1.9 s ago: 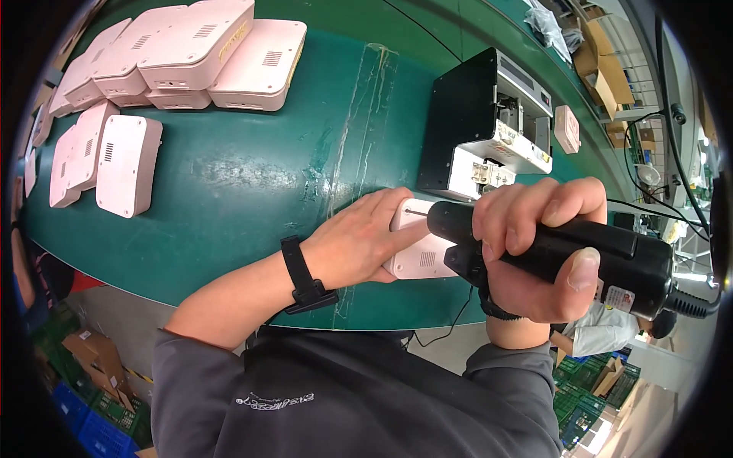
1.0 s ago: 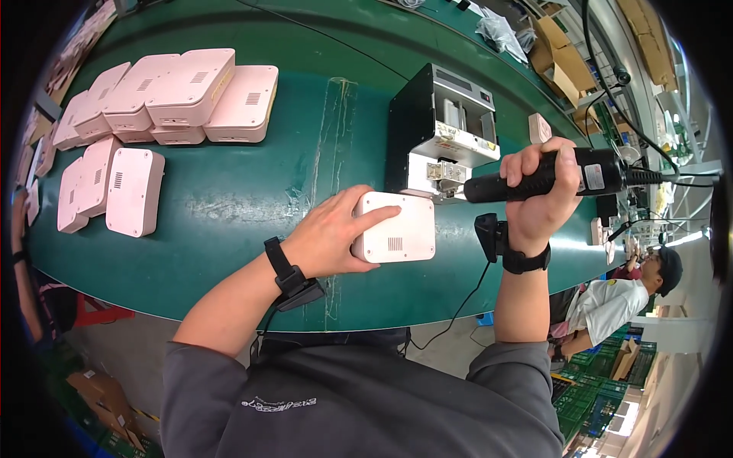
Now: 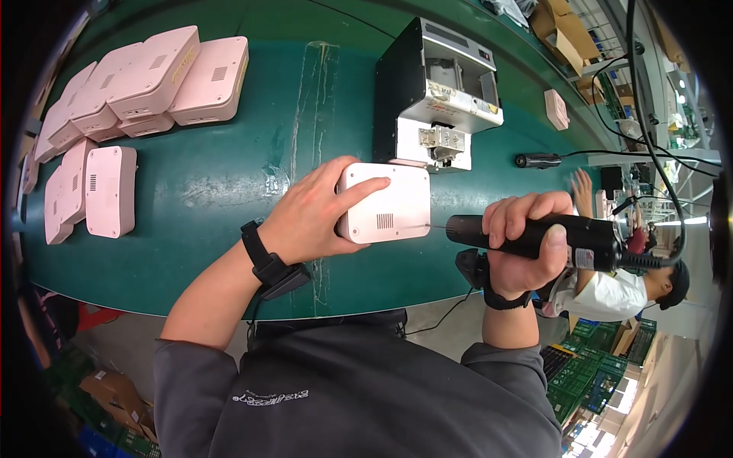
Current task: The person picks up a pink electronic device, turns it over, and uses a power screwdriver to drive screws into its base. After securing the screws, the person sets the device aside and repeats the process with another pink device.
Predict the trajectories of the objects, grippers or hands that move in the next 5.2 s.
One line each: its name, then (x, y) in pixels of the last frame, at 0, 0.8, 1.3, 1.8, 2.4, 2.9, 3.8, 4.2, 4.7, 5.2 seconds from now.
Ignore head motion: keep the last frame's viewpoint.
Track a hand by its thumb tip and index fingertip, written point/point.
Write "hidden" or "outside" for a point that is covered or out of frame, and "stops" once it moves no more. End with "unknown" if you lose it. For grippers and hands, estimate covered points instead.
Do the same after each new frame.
black electric screwdriver: (535, 237) (550, 239) (512, 264) (540, 228) (544, 206) (442, 291) (536, 193) (502, 187) (494, 184) (491, 182)
pink electronic device: (385, 203) (388, 202) (388, 204) (386, 202) (387, 201) (391, 202) (385, 200) (336, 194) (301, 76) (301, 76)
left hand: (358, 240)/(386, 180) (360, 237)/(390, 183) (362, 236)/(388, 184) (361, 237)/(389, 183) (361, 237)/(388, 183) (365, 232)/(392, 180) (363, 238)/(391, 185) (292, 236)/(345, 164) (286, 116)/(315, 139) (322, 154)/(320, 113)
right hand: (560, 233)/(538, 208) (603, 238)/(567, 202) (543, 285)/(524, 232) (584, 230)/(548, 197) (589, 187)/(553, 166) (457, 344)/(460, 242) (587, 177)/(565, 169) (540, 160)/(519, 160) (531, 157)/(510, 158) unknown

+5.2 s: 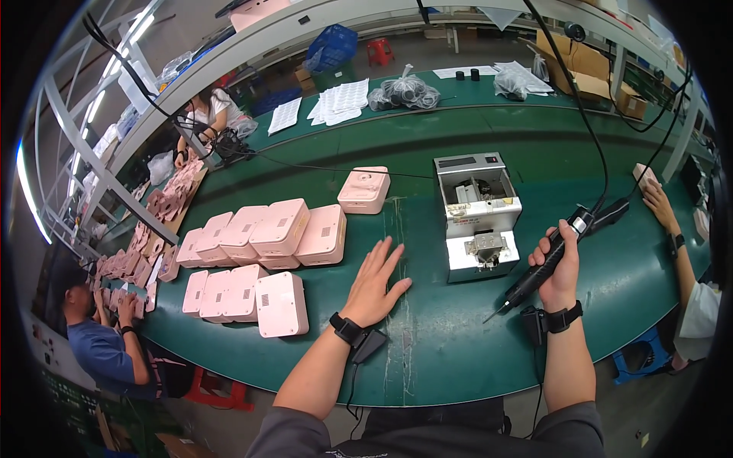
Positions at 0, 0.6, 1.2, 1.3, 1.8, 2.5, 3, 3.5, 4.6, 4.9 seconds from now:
black electric screwdriver: (549, 262) (545, 262) (546, 259) (544, 263) (580, 260) (534, 189) (533, 225) (519, 222) (484, 227) (471, 234)
pink electronic device: (364, 189) (361, 181) (414, 190) stops
pink electronic device: (282, 303) (282, 303) (282, 303) (281, 299) (433, 327) (458, 321) (458, 320) (459, 321) stops
left hand: (408, 280)/(402, 251) (401, 219)/(385, 196) (317, 322)/(295, 297) (303, 326)/(282, 302) (409, 369)/(436, 336) (433, 356)/(451, 307) (433, 355)/(451, 308) (436, 356)/(452, 308) (442, 355)/(457, 309) (444, 357)/(460, 310)

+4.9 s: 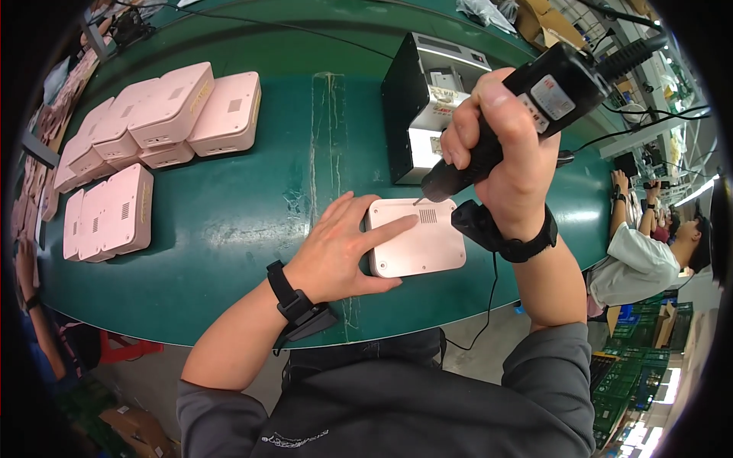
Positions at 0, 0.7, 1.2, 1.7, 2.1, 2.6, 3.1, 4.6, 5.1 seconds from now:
black electric screwdriver: (510, 126) (562, 110) (542, 121) (452, 113) (440, 110) (550, 103) (573, 170) (569, 112) (561, 159)
pink electronic device: (416, 236) (416, 238) (417, 236) (414, 242) (413, 241) (404, 220) hidden (398, 217) (397, 217)
left hand: (390, 278)/(416, 220) (388, 277)/(414, 219) (388, 277)/(415, 219) (389, 276)/(412, 221) (387, 277)/(410, 223) (377, 263)/(398, 200) unknown
right hand: (493, 84)/(478, 97) (569, 58)/(548, 67) (548, 64)/(518, 69) (381, 85)/(385, 92) (390, 92)/(390, 94) (561, 49)/(543, 58) (590, 120)/(560, 120) (577, 61)/(556, 66) (585, 105)/(547, 105)

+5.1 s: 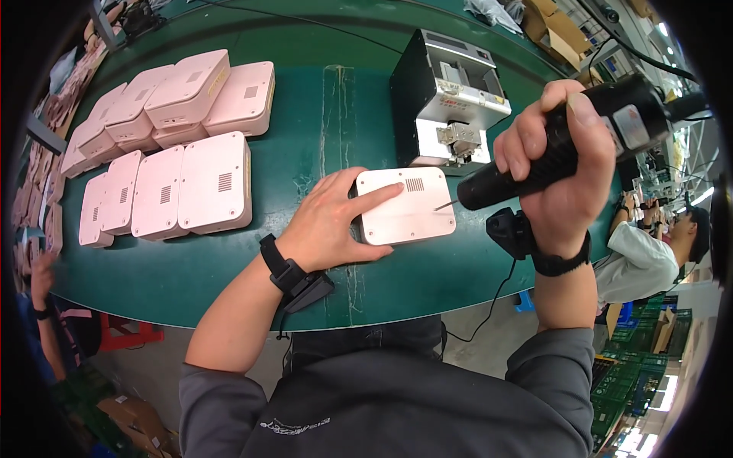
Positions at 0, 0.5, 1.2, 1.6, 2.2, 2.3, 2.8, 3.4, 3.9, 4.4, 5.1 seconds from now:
black electric screwdriver: (559, 147) (521, 169) (564, 137) (544, 99) (468, 154) (447, 158) (419, 171) (593, 175) (523, 180) (516, 179) (513, 178)
pink electronic device: (405, 205) (407, 205) (407, 204) (407, 204) (409, 204) (410, 204) (410, 201) (360, 120) (336, 119) (336, 119) (333, 35)
left hand: (383, 247)/(401, 187) (385, 246)/(403, 186) (385, 248)/(403, 189) (385, 247)/(403, 186) (386, 247)/(405, 187) (388, 246)/(406, 190) (392, 242)/(407, 191) (328, 153)/(360, 139) (354, 185)/(354, 178) (371, 172)/(356, 126) (355, 74)/(341, 67)
right hand: (580, 98)/(546, 98) (484, 142)/(472, 137) (573, 96)/(549, 93) (557, 55)/(540, 61) (418, 121)/(408, 115) (381, 148)/(390, 131) (355, 173)/(375, 158) (646, 146)/(626, 138) (552, 151)/(532, 152) (540, 152)/(522, 154) unknown

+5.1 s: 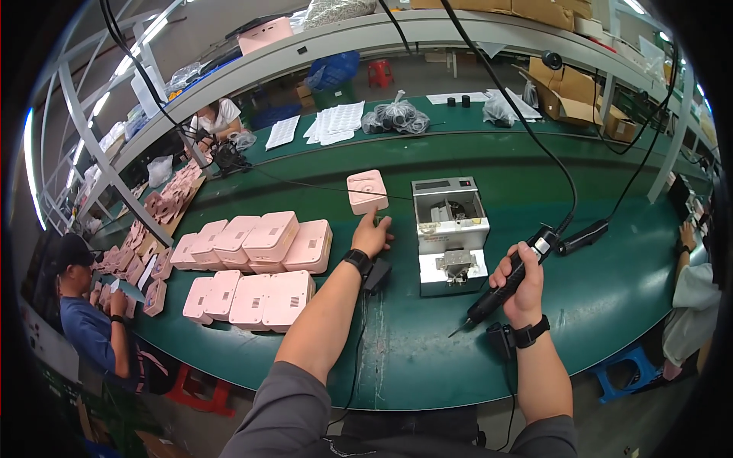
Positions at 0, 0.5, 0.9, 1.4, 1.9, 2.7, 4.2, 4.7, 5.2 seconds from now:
black electric screwdriver: (514, 278) (513, 278) (516, 276) (526, 231) (497, 236) (495, 236) (461, 236) (484, 213) (407, 248)
pink electronic device: (366, 191) (389, 200) stops
pink electronic device: (289, 300) (289, 300) (360, 329) (427, 326) (424, 326) stops
left hand: (392, 218)/(384, 212) (345, 326)/(333, 292) (358, 363)/(372, 330) (406, 356)/(422, 311) (405, 358)/(420, 314) (404, 357)/(420, 314) (409, 359)/(422, 314) stops

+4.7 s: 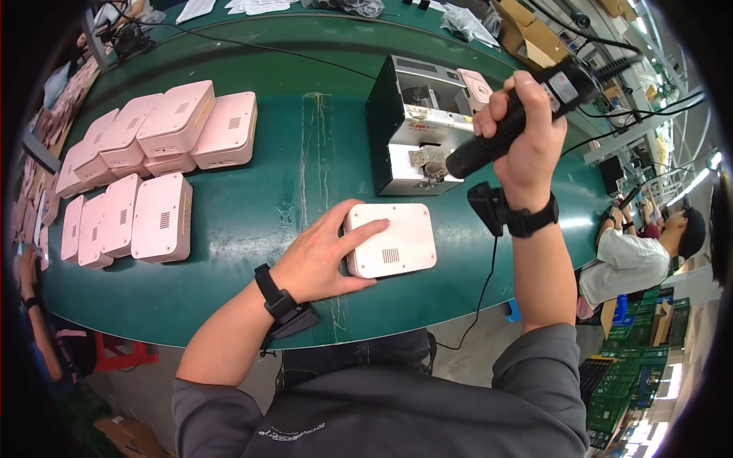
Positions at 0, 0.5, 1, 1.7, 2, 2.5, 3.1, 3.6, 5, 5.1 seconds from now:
black electric screwdriver: (518, 120) (475, 138) (456, 146) (522, 118) (538, 177) (519, 196) (534, 130) (520, 111) (541, 158) (543, 150)
pink electronic device: (391, 239) (391, 240) (390, 241) (383, 229) stops
right hand: (529, 76)/(507, 84) (454, 100)/(428, 100) (412, 126)/(406, 133) (530, 75)/(514, 85) (550, 138)/(524, 138) (526, 168)/(506, 165) (545, 89)/(524, 94) (532, 73)/(515, 80) (572, 124)/(540, 118) (569, 114)/(539, 108)

